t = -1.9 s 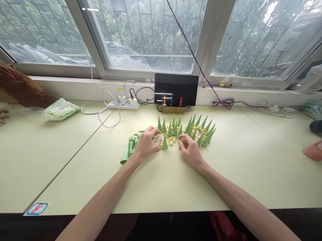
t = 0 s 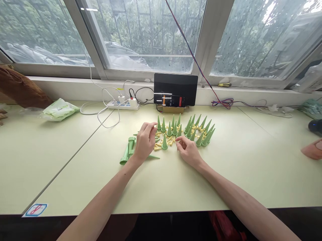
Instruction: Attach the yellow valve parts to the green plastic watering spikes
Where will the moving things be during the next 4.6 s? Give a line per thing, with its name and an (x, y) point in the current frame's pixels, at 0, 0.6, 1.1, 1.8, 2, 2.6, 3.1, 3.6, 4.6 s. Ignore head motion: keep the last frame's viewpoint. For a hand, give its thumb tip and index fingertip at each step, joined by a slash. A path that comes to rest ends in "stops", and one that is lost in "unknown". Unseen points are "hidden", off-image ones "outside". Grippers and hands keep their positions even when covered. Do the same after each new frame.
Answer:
small yellow valve: (155, 127) (167, 138) (175, 139) (176, 139) (180, 136) (179, 137) (177, 139) (176, 141) (173, 142)
left hand: (156, 128)/(159, 126) (166, 139)/(165, 139) (174, 146)/(175, 146) (175, 148)/(176, 144) (168, 139)/(166, 138) (169, 139)/(167, 141) (168, 138)/(167, 140) (167, 136)/(167, 135) (168, 137)/(168, 135)
right hand: (177, 143)/(175, 143) (175, 145)/(172, 145) (178, 141)/(173, 143) (178, 141)/(176, 141) (181, 137)/(180, 138) (180, 139)/(179, 137) (178, 140)/(177, 138) (176, 141)/(177, 138) (175, 144)/(175, 138)

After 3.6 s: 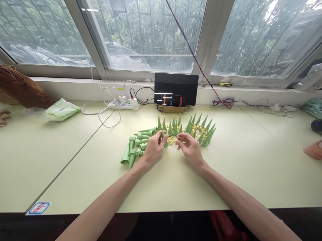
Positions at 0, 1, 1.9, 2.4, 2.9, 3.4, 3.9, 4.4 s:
right hand: (177, 141)/(177, 137) (175, 143)/(175, 138) (174, 144)/(174, 139) (174, 144)/(174, 140) stops

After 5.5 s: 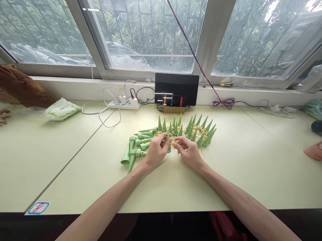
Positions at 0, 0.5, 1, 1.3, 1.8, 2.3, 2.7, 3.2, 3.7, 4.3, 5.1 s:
right hand: (174, 143)/(174, 142) (173, 145)/(173, 142) (174, 145)/(173, 142) (177, 142)/(174, 143) (173, 145)/(172, 143) (174, 143)/(174, 149) (174, 143)/(175, 150) (173, 146)/(173, 146) (174, 144)/(175, 152) (173, 147)/(173, 146) (172, 148)/(172, 147)

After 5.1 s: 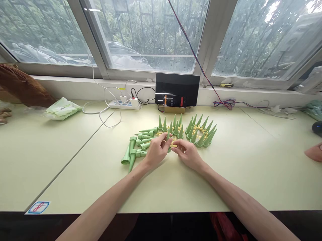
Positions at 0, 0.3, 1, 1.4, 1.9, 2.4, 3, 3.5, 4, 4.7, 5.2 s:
right hand: (173, 148)/(173, 147) (173, 146)/(174, 152) (172, 148)/(173, 152) (173, 145)/(179, 159) (172, 148)/(179, 157) (171, 149)/(170, 148) (173, 147)/(179, 159) (171, 148)/(179, 157) (172, 146)/(176, 157) (172, 147)/(181, 158) (172, 147)/(172, 146)

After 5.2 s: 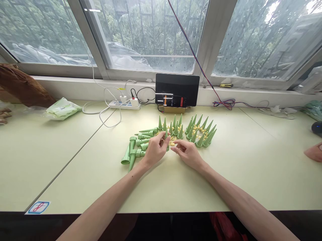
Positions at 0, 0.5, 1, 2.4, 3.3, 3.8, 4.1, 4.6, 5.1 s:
left hand: (171, 138)/(170, 138) (171, 138)/(171, 138) (175, 143)/(174, 135) (173, 144)/(175, 144) (172, 144)/(176, 146) (171, 145)/(176, 147) (172, 145)/(176, 147) (172, 144)/(175, 145) (173, 144)/(177, 144)
right hand: (172, 147)/(172, 146) (174, 145)/(173, 144) (176, 143)/(176, 140) stops

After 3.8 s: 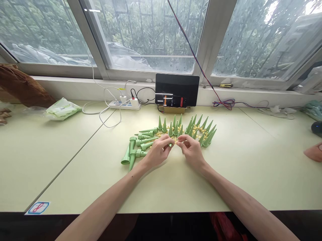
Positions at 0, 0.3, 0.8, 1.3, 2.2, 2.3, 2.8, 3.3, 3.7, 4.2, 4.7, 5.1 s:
green plastic watering spike: (170, 145) (170, 145) (169, 143) (170, 142) (170, 144) (170, 144) (170, 146) (171, 148) (173, 150) (173, 151) (173, 151) (171, 146)

